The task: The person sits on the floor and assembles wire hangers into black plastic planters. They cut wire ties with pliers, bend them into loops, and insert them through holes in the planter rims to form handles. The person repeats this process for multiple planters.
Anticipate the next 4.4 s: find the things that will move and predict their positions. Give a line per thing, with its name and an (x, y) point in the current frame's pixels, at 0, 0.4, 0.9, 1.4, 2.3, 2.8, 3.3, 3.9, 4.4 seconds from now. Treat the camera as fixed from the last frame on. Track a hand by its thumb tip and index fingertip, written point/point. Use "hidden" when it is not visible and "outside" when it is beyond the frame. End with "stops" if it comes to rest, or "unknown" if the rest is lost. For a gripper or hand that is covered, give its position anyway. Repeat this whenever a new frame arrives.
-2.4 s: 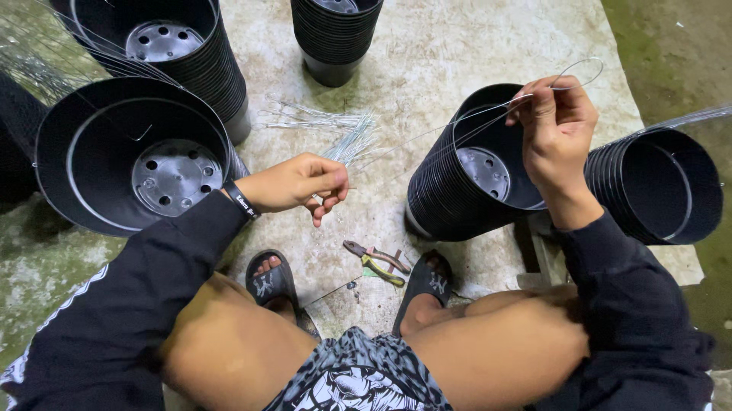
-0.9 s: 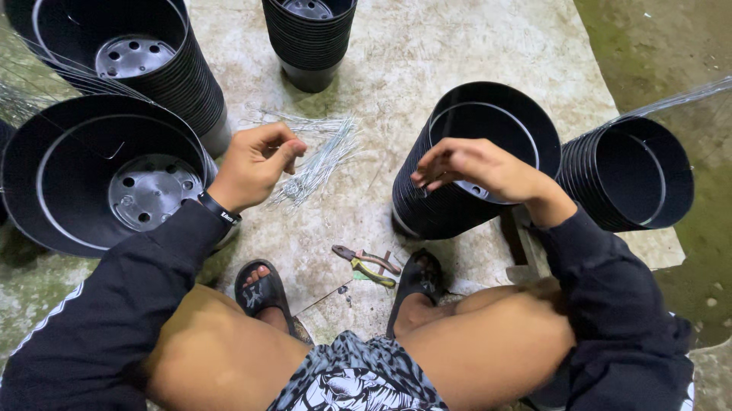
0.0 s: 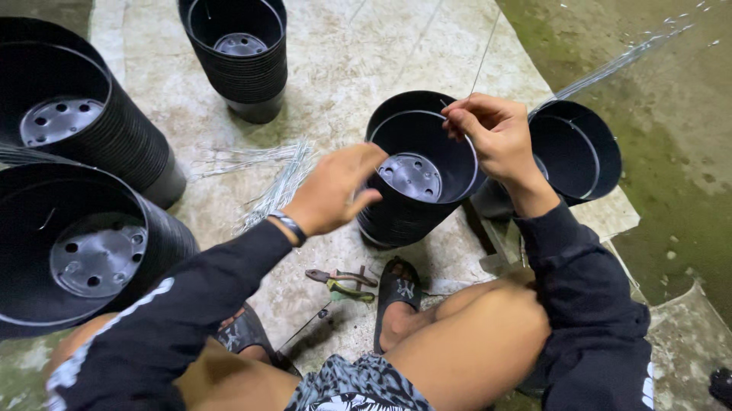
black plastic planter: (421, 151) (422, 151) (426, 125) (341, 176) (316, 224) (307, 221) stops
three-strand wire hanger: (463, 34) (491, 41) (502, 25) (455, 16) (314, 43) (306, 56) (339, 57) (310, 71) (306, 76)
left hand: (373, 197)/(379, 159) (395, 207)/(398, 204) (407, 191)/(409, 180) (320, 272)/(331, 255) (304, 317)/(323, 289) (205, 145)/(215, 133) (237, 173)/(243, 172) (253, 166)/(259, 166) (255, 163)/(260, 163)
right hand: (453, 112)/(446, 115) (477, 109)/(470, 110) (511, 87)/(505, 91) (458, 101)/(454, 102) (385, 148)/(383, 150) (386, 162)/(386, 166) (418, 160)/(415, 159) (397, 187)/(394, 184) (383, 197)/(380, 191)

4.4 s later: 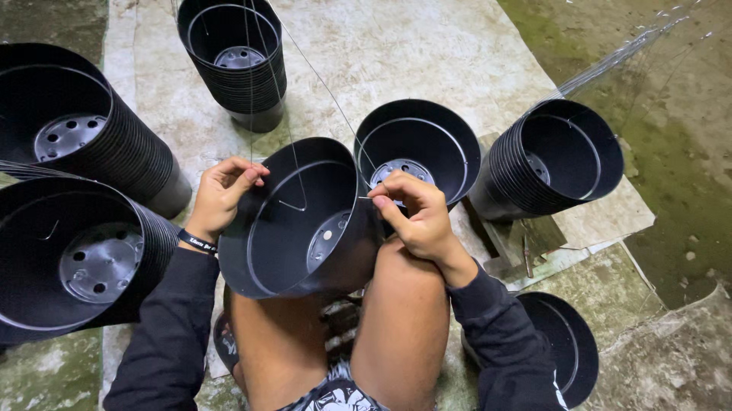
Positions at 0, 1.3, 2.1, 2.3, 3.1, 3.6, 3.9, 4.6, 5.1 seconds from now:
black plastic planter: (297, 221) (297, 221) (282, 225) stops
three-strand wire hanger: (300, 86) (289, 91) (330, 78) (334, 74) (321, 81) (316, 82) (313, 85) (324, 86) (329, 83)
left hand: (255, 171)/(260, 172) (238, 174)/(243, 172) (233, 196)/(235, 194) (239, 197)/(239, 196) (246, 191)/(245, 191) stops
right hand: (377, 201)/(373, 196) (376, 188)/(376, 188) (361, 159)/(362, 167) (358, 158)/(355, 154) (355, 159)/(353, 159) (344, 177)/(357, 168) (343, 178)/(358, 170) (339, 169)/(360, 171) (342, 163)/(361, 167)

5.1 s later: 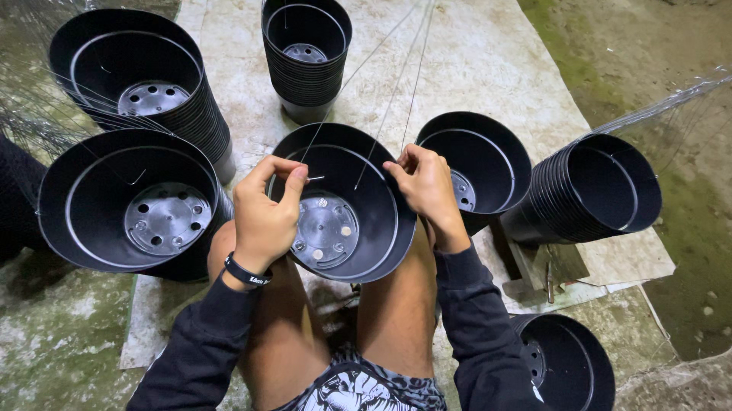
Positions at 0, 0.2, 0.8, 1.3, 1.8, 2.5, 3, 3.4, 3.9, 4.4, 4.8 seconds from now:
black plastic planter: (336, 205) (335, 201) (336, 194) (352, 216) (355, 217) (354, 216) (355, 216) (356, 217) (357, 216) (351, 221) (339, 224)
three-strand wire hanger: (393, 86) (389, 85) (330, 65) (328, 78) (331, 89) (331, 90) (325, 89) (326, 91) (326, 90) (309, 105) (309, 114)
left hand: (303, 169)/(302, 169) (296, 165)/(296, 165) (274, 152)/(274, 153) (282, 170)/(281, 170) (306, 191)/(305, 187) (307, 193)/(307, 188) (307, 190)/(307, 186) (309, 192)/(309, 187) (312, 191)/(309, 186) (324, 221)/(319, 191) (331, 236)/(318, 218)
right hand: (387, 164)/(403, 170) (384, 170)/(401, 158) (277, 249)/(281, 249) (393, 227)/(398, 206) (403, 231)/(411, 214) (403, 231)/(410, 213) (403, 231)/(410, 214) (404, 229)/(411, 213) (401, 230)/(408, 213) (400, 242)/(411, 231) (373, 240)/(381, 221)

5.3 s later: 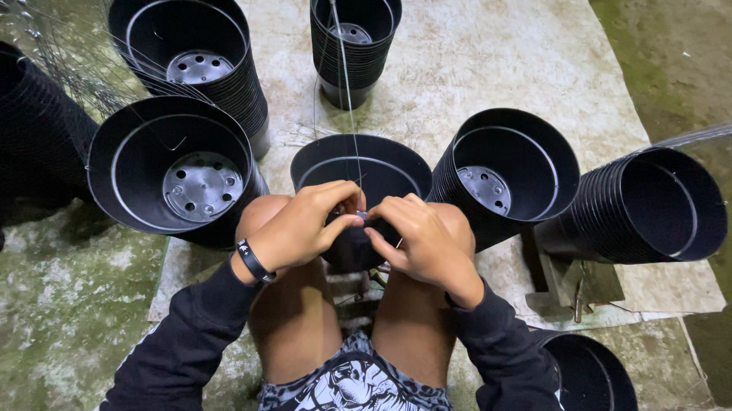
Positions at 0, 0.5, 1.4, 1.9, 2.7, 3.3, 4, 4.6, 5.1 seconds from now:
three-strand wire hanger: (349, 103) (338, 104) (332, 101) (307, 99) (346, 91) (351, 93) (359, 98) (356, 97) (353, 101)
left hand: (360, 222)/(356, 207) (357, 222)/(345, 211) (360, 220)/(355, 215) (355, 220)/(359, 211) (363, 217)/(361, 210) (364, 219)/(358, 214) (359, 216)/(355, 220) (354, 223)/(361, 222) (358, 219)/(358, 211)
right hand: (370, 236)/(372, 220) (368, 233)/(375, 222) (372, 229)/(375, 219) (352, 199)/(354, 190) (370, 192)/(373, 194) (366, 197)/(367, 196) (361, 199)/(363, 198) (360, 189)/(364, 192) (369, 213)/(369, 195)

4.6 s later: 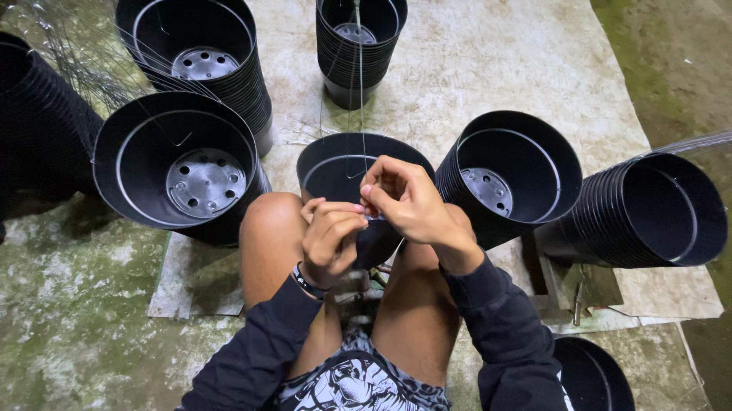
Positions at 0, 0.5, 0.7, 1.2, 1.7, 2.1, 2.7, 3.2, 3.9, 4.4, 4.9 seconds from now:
three-strand wire hanger: (360, 97) (358, 100) (357, 100) (347, 101) (349, 99) (342, 101) (340, 100) (350, 100) (355, 103) (340, 98) (351, 87)
left hand: (356, 223)/(363, 221) (360, 218)/(361, 211) (366, 217)/(365, 213) (366, 219)/(364, 220) (367, 222)/(365, 223) (364, 212)/(363, 212) (364, 211)/(362, 212) (367, 211)/(363, 214) (367, 212)/(363, 214) (361, 200)/(355, 203) (365, 192)/(365, 176)
right hand: (363, 188)/(367, 191) (371, 212)/(372, 194) (359, 244)/(379, 222) (374, 236)/(376, 227) (376, 226)/(374, 228) (381, 220)/(384, 208) (368, 226)/(370, 217) (367, 228)/(372, 225) (364, 226)/(368, 229) (362, 221)/(365, 218) (374, 203)/(378, 205)

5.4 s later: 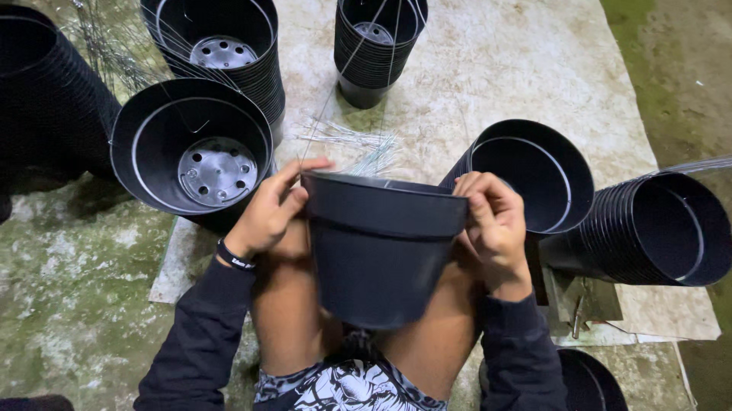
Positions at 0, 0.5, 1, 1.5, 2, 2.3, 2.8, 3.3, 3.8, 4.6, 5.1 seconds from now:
black plastic planter: (381, 245) (378, 228) (383, 205) stops
three-strand wire hanger: (387, 80) (400, 76) (450, 112) (435, 108) (428, 107) (422, 102) (417, 102) (431, 106) (422, 107) (425, 102) (428, 104)
left hand: (305, 190)/(321, 163) (335, 238)/(319, 221) (397, 235)/(387, 218) (386, 228)/(381, 216) (385, 220)/(382, 218) (386, 224)/(384, 225) (376, 238)/(388, 230) (387, 222)/(388, 216) (389, 218)/(387, 220) (387, 222)/(385, 222) (386, 227)/(383, 228)
right hand: (468, 193)/(468, 208) (488, 166)/(486, 146) (415, 208)/(414, 196) (395, 211)/(397, 206) (392, 207)/(394, 206) (390, 208)/(395, 212) (386, 201)/(391, 206) (399, 215)/(404, 207) (390, 235)/(403, 223) (396, 225)/(396, 228) (388, 232)/(391, 229)

